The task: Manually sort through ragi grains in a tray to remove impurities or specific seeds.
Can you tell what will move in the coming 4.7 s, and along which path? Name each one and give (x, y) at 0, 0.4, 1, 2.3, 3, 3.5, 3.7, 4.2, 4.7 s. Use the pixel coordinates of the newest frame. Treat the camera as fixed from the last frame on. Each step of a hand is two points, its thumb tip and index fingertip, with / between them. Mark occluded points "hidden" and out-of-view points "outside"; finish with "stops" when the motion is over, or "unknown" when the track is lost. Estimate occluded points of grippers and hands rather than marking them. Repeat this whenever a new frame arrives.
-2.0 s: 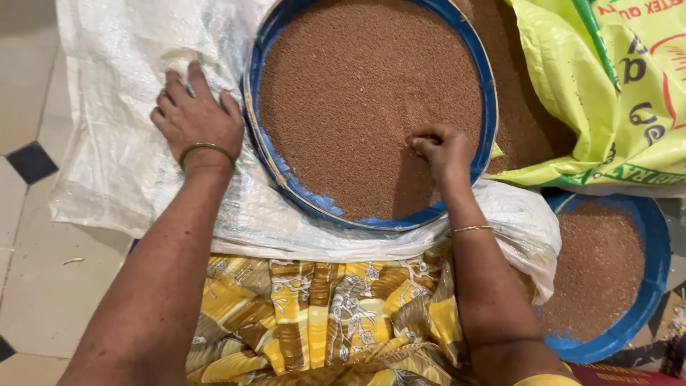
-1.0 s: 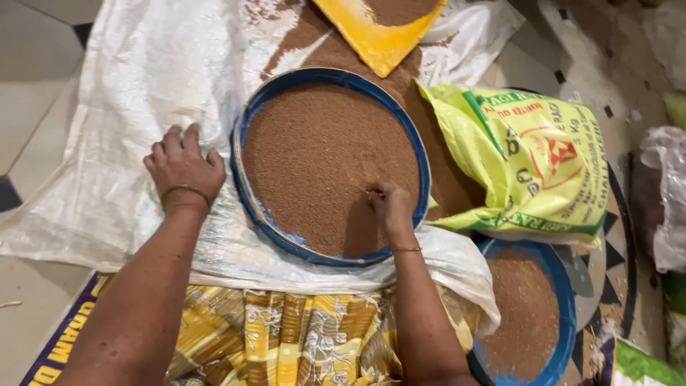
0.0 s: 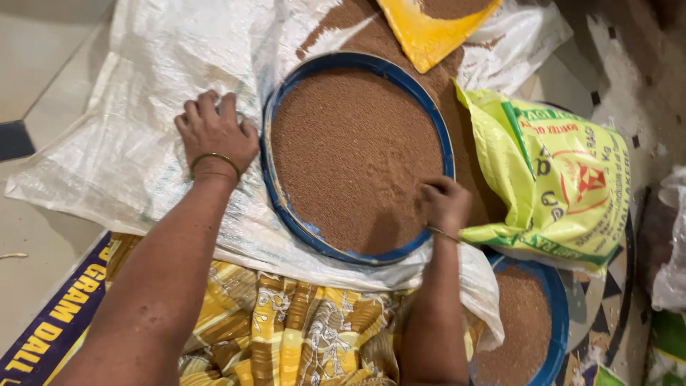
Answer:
left hand: (242, 123)/(228, 100) (247, 116)/(232, 99) (234, 119)/(217, 97) (249, 126)/(232, 104) (239, 131)/(222, 103) (243, 125)/(230, 99) (239, 128)/(230, 103) (231, 125)/(219, 111) (231, 125)/(219, 111)
right hand: (426, 187)/(426, 181) (498, 243)/(511, 236) (405, 189)/(403, 185) (496, 219)/(512, 213) (352, 139)/(348, 134) (549, 244)/(557, 240) (479, 198)/(487, 187) (350, 152)/(350, 147) (361, 139)/(357, 136)

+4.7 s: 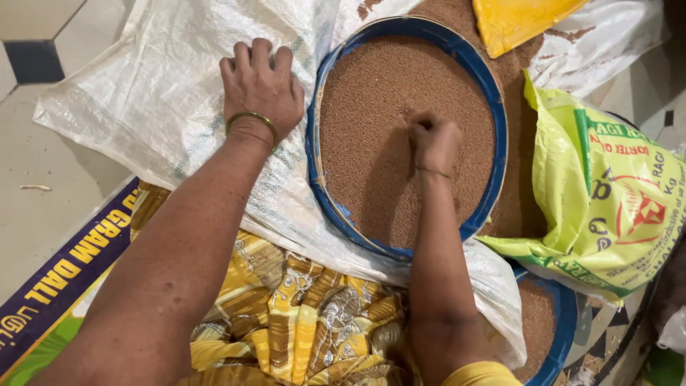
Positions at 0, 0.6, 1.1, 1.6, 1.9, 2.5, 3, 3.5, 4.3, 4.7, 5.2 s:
left hand: (288, 79)/(278, 60) (292, 89)/(289, 74) (294, 82)/(285, 63) (303, 81)/(293, 63) (297, 82)/(288, 61) (300, 80)/(291, 61) (309, 79)/(300, 64) (299, 87)/(290, 69) (310, 92)/(298, 74) stops
right hand: (421, 126)/(417, 121) (561, 254)/(579, 247) (449, 122)/(446, 114) (462, 121)/(462, 116) (443, 118)/(440, 114) (468, 130)/(466, 124) (567, 246)/(587, 242) (412, 130)/(412, 123) (414, 161)/(414, 155) (408, 91)/(406, 87) (446, 126)/(446, 121)

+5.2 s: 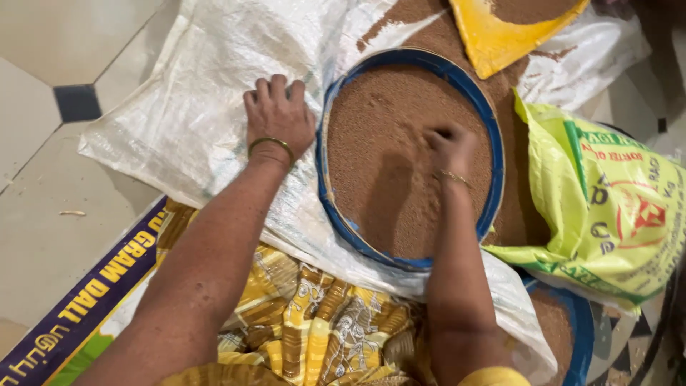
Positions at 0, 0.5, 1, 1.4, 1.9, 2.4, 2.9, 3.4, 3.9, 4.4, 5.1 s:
left hand: (301, 107)/(290, 92) (306, 104)/(296, 92) (297, 111)/(287, 95) (299, 113)/(289, 93) (297, 110)/(289, 91) (293, 102)/(285, 82) (325, 104)/(320, 85) (326, 113)/(321, 94) (318, 111)/(316, 91) (321, 111)/(319, 91) (329, 125)/(334, 109)
right hand: (431, 133)/(430, 128) (545, 253)/(571, 250) (367, 140)/(366, 134) (381, 99)/(378, 93) (415, 107)/(415, 99) (340, 131)/(339, 126) (577, 260)/(585, 259) (495, 163)/(500, 157) (447, 125)/(445, 121) (468, 131)/(466, 128) (536, 253)/(543, 250)

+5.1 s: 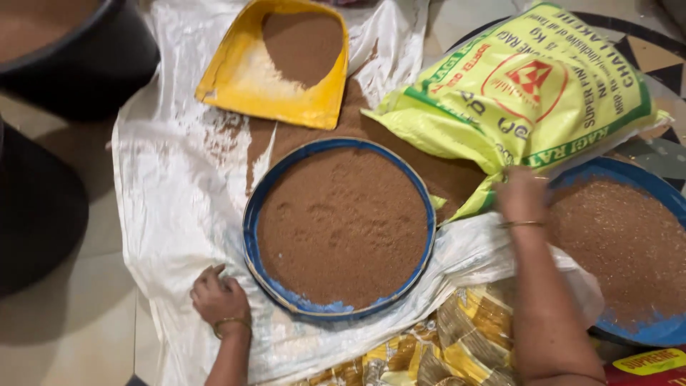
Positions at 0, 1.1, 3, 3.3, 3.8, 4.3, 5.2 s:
round blue woven tray: (340, 228) (340, 228) (358, 187) (383, 259) (335, 232) (341, 238) (341, 238)
left hand: (234, 275)/(228, 264) (297, 143)/(300, 136) (242, 179)/(245, 193) (260, 233)/(264, 238) (251, 226)/(242, 225) (333, 238)/(331, 231) (340, 227)/(339, 222)
right hand: (493, 184)/(499, 174) (337, 125)/(330, 124) (456, 177)/(456, 170) (479, 230)/(473, 224) (412, 201)/(418, 188) (363, 223)/(349, 223) (356, 226)/(352, 223)

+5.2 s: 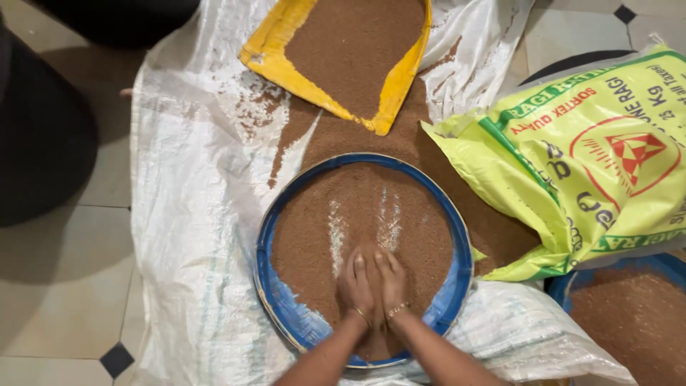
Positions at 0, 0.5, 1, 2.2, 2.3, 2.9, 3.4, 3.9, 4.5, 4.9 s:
round blue woven tray: (363, 259) (363, 259) (361, 302) (360, 285) (360, 285) (360, 285) (360, 285) (360, 285) (345, 297) (375, 226)
left hand: (361, 254)/(360, 246) (326, 185)/(314, 173) (262, 267)/(261, 272) (295, 242)/(290, 225) (324, 247)/(319, 229) (337, 141)/(341, 133) (361, 262)/(358, 255) (319, 148)/(316, 134) (247, 264)/(246, 270) (247, 190)/(248, 198)
right hand: (377, 254)/(374, 247) (398, 197)/(400, 184) (458, 272)/(461, 272) (437, 234)/(446, 224) (420, 234)/(423, 224) (408, 125)/(395, 119) (371, 262)/(371, 255) (402, 154)/(404, 139) (441, 269)/(448, 271) (478, 226)/(474, 218)

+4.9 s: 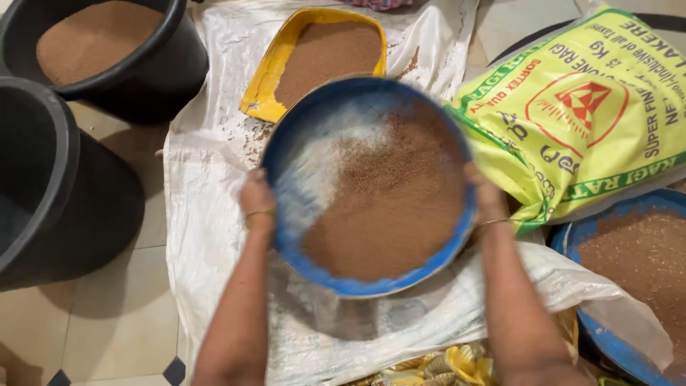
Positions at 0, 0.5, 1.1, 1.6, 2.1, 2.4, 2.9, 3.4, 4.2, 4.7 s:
round blue woven tray: (368, 187) (384, 227) (377, 254) (377, 254) (377, 254) (370, 253) (362, 261) (324, 283) (342, 275) (345, 234)
left hand: (258, 176)/(262, 185) (285, 221)/(289, 229) (373, 229)/(369, 213) (336, 162)/(351, 152) (293, 258)/(287, 248) (287, 281)/(270, 269) (258, 285)/(249, 279) (222, 307)/(211, 297) (251, 310)/(235, 289) (263, 268)/(247, 249)
right hand: (468, 173)/(465, 169) (472, 201)/(472, 201) (398, 216)/(397, 207) (385, 150)/(370, 148) (438, 230)/(439, 220) (448, 228)/(463, 216) (444, 234)/(450, 223) (402, 255)/(409, 240) (430, 222)/(447, 210) (490, 141)/(504, 139)

